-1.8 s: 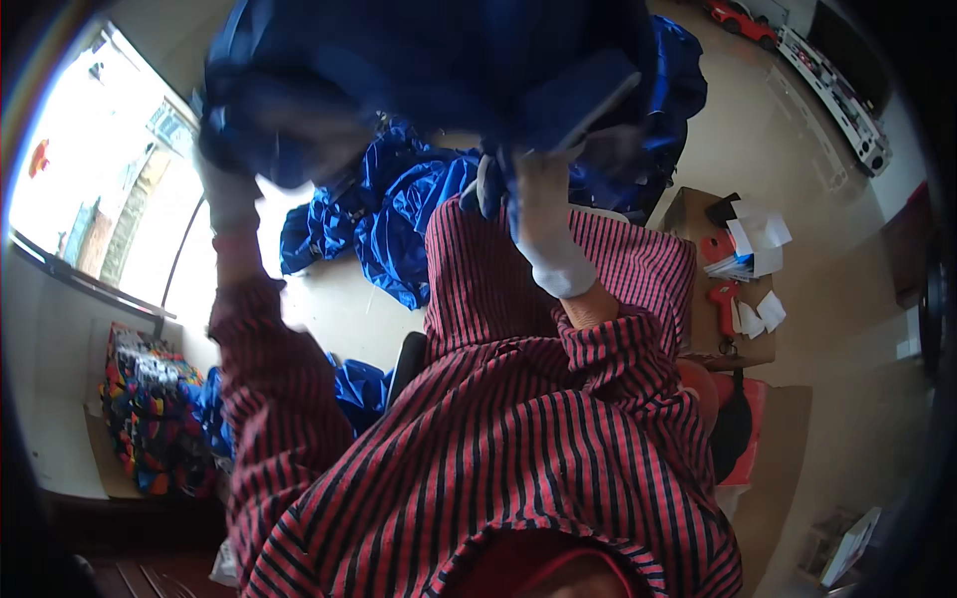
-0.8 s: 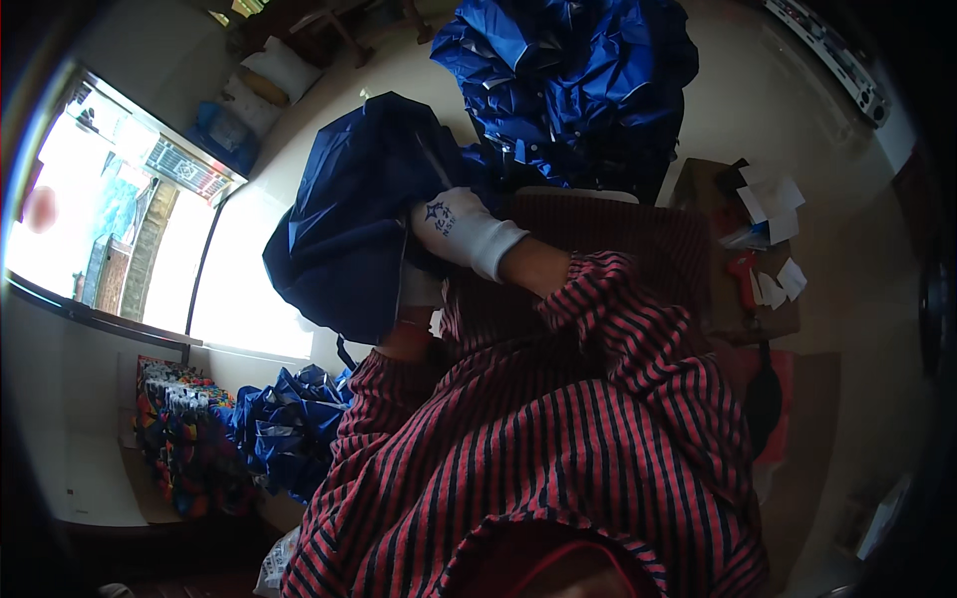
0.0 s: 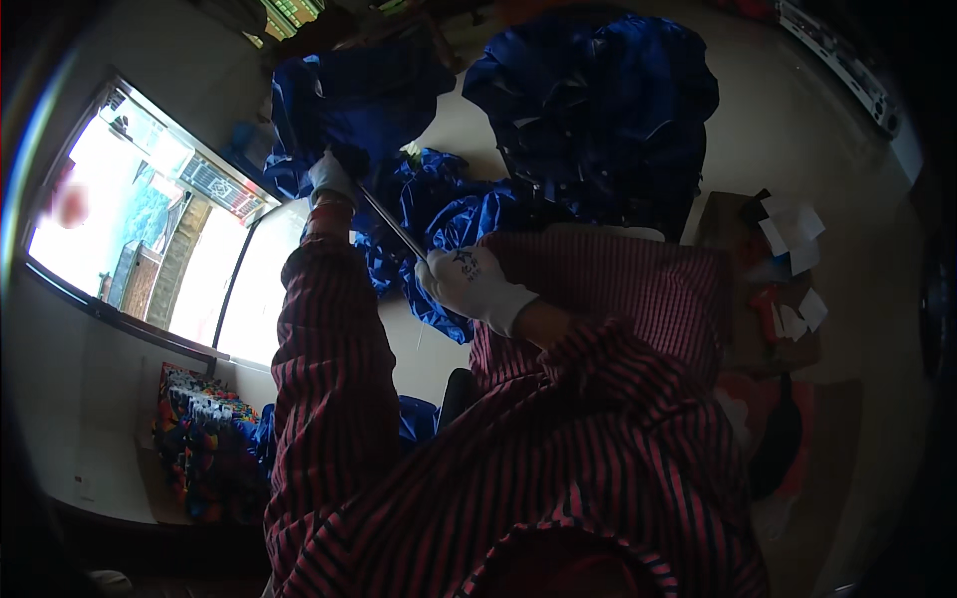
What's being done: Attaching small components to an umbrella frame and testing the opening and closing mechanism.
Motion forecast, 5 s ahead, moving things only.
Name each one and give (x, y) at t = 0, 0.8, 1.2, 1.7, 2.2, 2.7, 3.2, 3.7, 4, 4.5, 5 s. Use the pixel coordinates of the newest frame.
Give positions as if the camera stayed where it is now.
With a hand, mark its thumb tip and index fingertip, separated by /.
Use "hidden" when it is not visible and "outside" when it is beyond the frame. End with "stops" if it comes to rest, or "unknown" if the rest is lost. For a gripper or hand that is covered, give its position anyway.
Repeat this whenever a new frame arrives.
blue umbrella with silver lining: (356, 120) (355, 204) (316, 200) (335, 215) (333, 219) (291, 225) (295, 185) (252, 203) (268, 180) (311, 122) (385, 117)
left hand: (336, 151)/(344, 150) (408, 247)/(402, 239) (358, 221)/(357, 233) (379, 238)/(366, 238) (359, 223)/(365, 226) (308, 218)/(320, 218) (322, 189)/(338, 193) (318, 164)/(310, 170) (264, 171)/(285, 175) (299, 112)/(302, 116) (381, 117)/(385, 103)
right hand: (426, 277)/(433, 282) (469, 350)/(484, 351) (452, 347)/(460, 347) (485, 339)/(489, 335) (492, 346)/(493, 343) (467, 365)/(473, 361) (486, 334)/(491, 333) (472, 370)/(463, 355) (448, 389)/(436, 367) (620, 241)/(627, 221) (691, 377)/(697, 367)

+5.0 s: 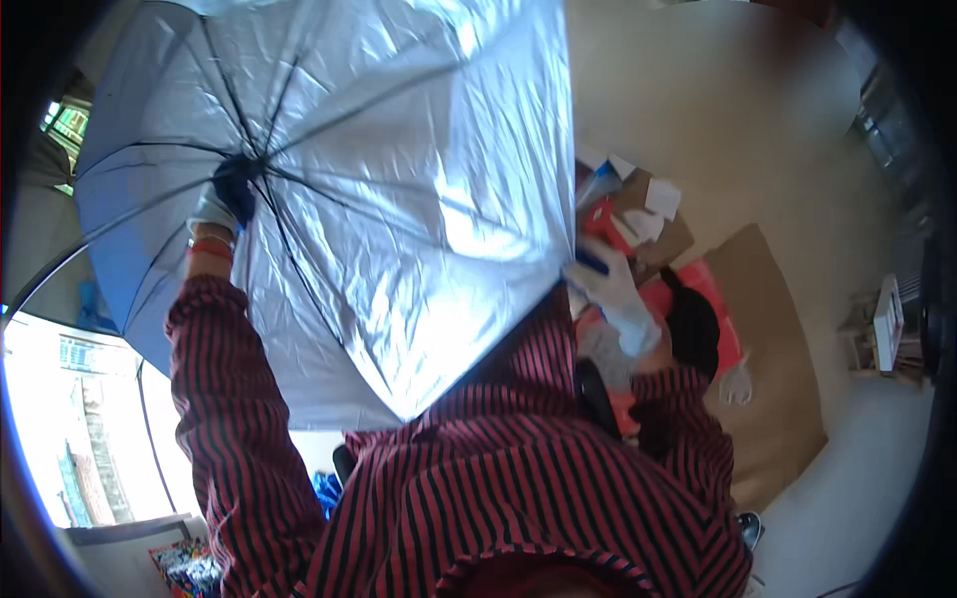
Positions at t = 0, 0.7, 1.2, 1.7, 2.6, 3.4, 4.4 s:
blue umbrella with silver lining: (260, 164) (305, 141) (308, 146) (329, 139) (319, 154) (322, 152) (343, 130)
left hand: (246, 181)/(247, 168) (518, 309)/(522, 281) (551, 319)/(545, 286) (553, 308)/(547, 302) (534, 315)/(531, 286) (366, 311)/(335, 296) (385, 317)/(367, 291)
right hand: (562, 266)/(564, 261) (570, 296)/(569, 291) (565, 284)/(555, 278) (585, 265)/(581, 279) (609, 260)/(607, 262) (456, 247)/(459, 218) (516, 99)/(516, 85)

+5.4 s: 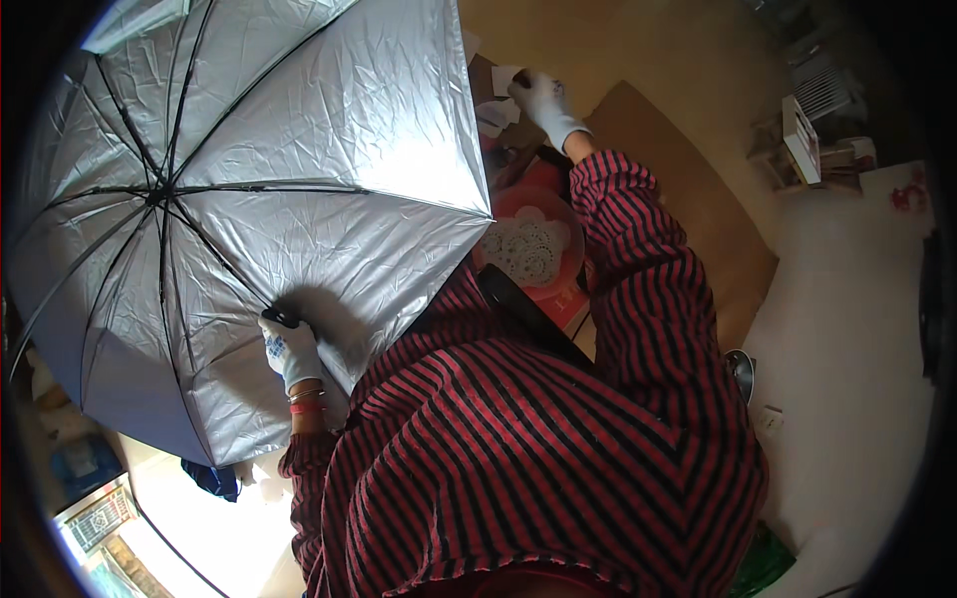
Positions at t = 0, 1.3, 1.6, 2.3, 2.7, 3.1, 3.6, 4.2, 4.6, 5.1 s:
blue umbrella with silver lining: (162, 194) (171, 199) (170, 192) (164, 199) (165, 196) (164, 200) (213, 253) (222, 257) (219, 254) (207, 239)
red tagging gun: hidden outside (250, 227) (251, 251) (259, 237) (247, 240) (297, 277) (323, 332) (325, 330) (327, 320)
left hand: (296, 321)/(275, 316) (284, 302)/(268, 308) (245, 272)/(237, 277) (235, 278)/(239, 277) (233, 273)/(239, 268) (235, 272)/(237, 269) (255, 289)/(255, 294) (284, 309)/(275, 312) (283, 317)/(283, 316) (280, 309)/(279, 309)
right hand: (511, 86)/(517, 79) (337, 39)/(325, 25) (242, 247)/(253, 252) (246, 273)/(254, 271) (259, 263)/(252, 263) (239, 261)/(242, 262) (288, 297)/(303, 305) (317, 355)/(325, 350) (315, 350)/(325, 349) (315, 337)/(325, 339)

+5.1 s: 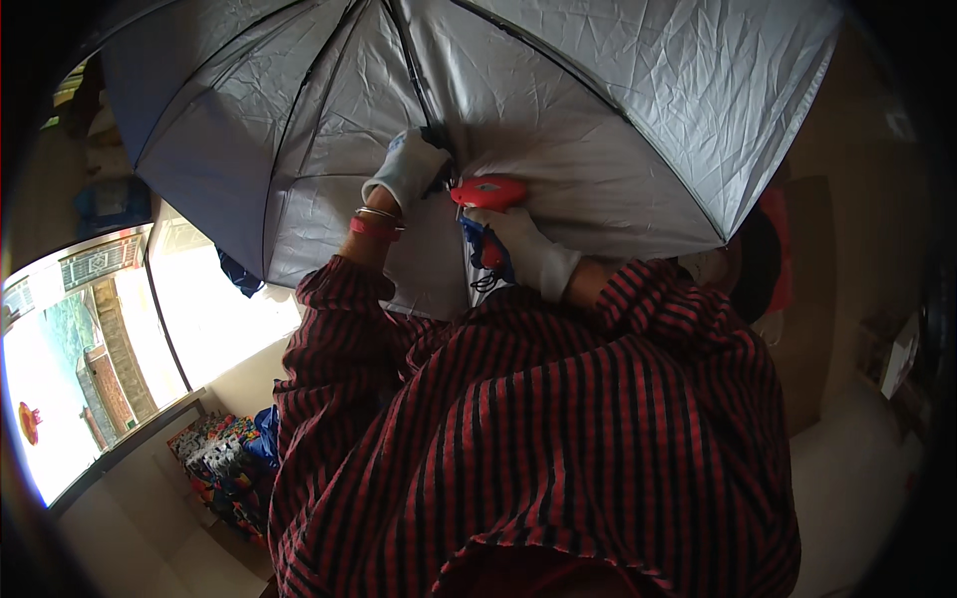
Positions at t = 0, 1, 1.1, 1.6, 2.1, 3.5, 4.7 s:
blue umbrella with silver lining: (396, 45) outside outside outside outside (397, 61) outside
red tagging gun: (489, 197) (449, 75) (451, 78) (459, 69) (446, 69) (477, 204) (464, 83)
left hand: (439, 155)/(436, 153) (403, 93)/(395, 93) (412, 91)/(403, 90) (405, 91)/(408, 89) (407, 93)/(406, 92) (427, 161)/(423, 163) (421, 100)/(412, 96)
right hand: (469, 207)/(472, 212) (431, 96)/(435, 102) (433, 100)/(438, 103) (442, 101)/(429, 87) (421, 86)/(427, 87) (455, 215)/(462, 220) (445, 100)/(448, 114)

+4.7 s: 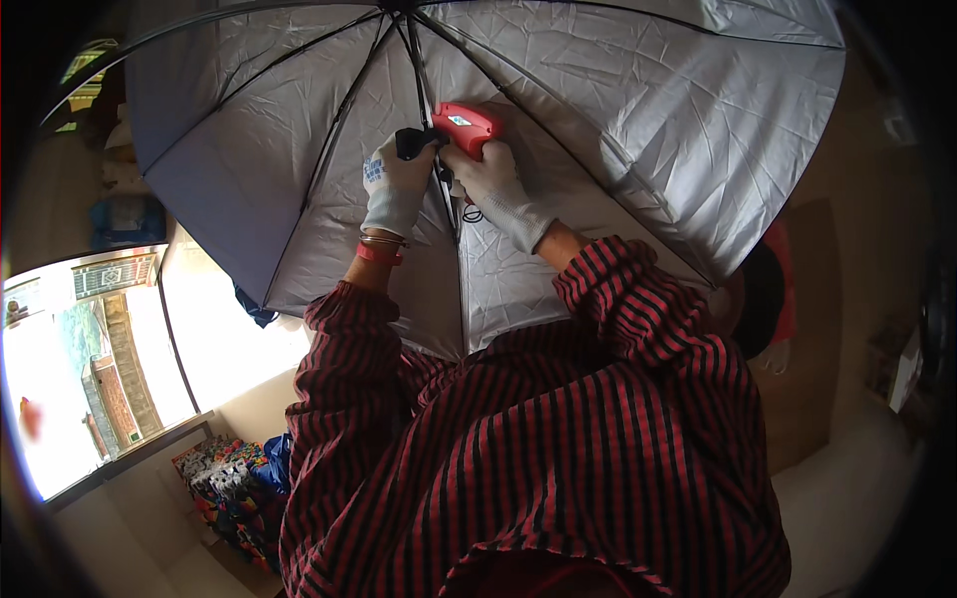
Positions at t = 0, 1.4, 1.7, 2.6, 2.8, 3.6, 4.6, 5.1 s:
blue umbrella with silver lining: (398, 22) (412, 100) (416, 108) (415, 81) (385, 83) (391, 39) (387, 32) (392, 27)
red tagging gun: (467, 129) (491, 204) (485, 250) (488, 242) (462, 193) (478, 136) (468, 137) (466, 126)
left hand: (428, 144)/(420, 139) (440, 178)/(434, 178) (448, 205)/(437, 197) (447, 205)/(431, 196) (344, 185)/(330, 178) (445, 187)/(429, 186) (426, 155)/(424, 153) (429, 157)/(432, 155)
right hand: (449, 145)/(453, 158) (470, 221)/(476, 231) (466, 265)/(470, 271) (467, 253)/(472, 258) (449, 211)/(452, 219) (460, 157)/(468, 174) (450, 157)/(450, 159) (441, 151)/(449, 151)

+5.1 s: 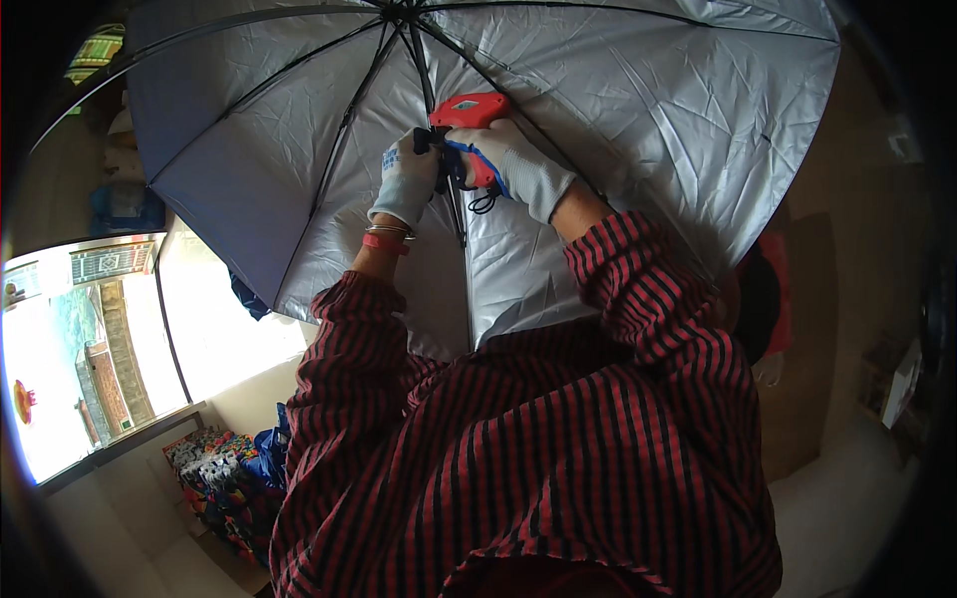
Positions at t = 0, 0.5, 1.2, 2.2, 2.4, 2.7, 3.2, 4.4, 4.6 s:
blue umbrella with silver lining: (401, 22) (424, 94) (421, 103) (402, 89) (389, 73) (404, 72) (407, 27) (400, 23) (397, 24)
red tagging gun: (468, 117) (503, 206) (489, 244) (493, 231) (479, 223) (502, 137) (528, 153) (473, 131) (476, 128)
left hand: (432, 146)/(435, 144) (450, 178)/(443, 173) (456, 201)/(450, 201) (454, 195)/(452, 200) (422, 186)/(411, 178) (346, 159)/(320, 150) (475, 226)/(445, 207) (441, 143)/(431, 138) (438, 144)/(435, 140)
right hand: (444, 140)/(451, 141) (480, 221)/(484, 229) (472, 262)/(477, 262) (476, 243)/(478, 247) (470, 232)/(473, 232) (482, 161)/(487, 175) (507, 171)/(510, 183) (458, 149)/(464, 156) (460, 146)/(461, 149)

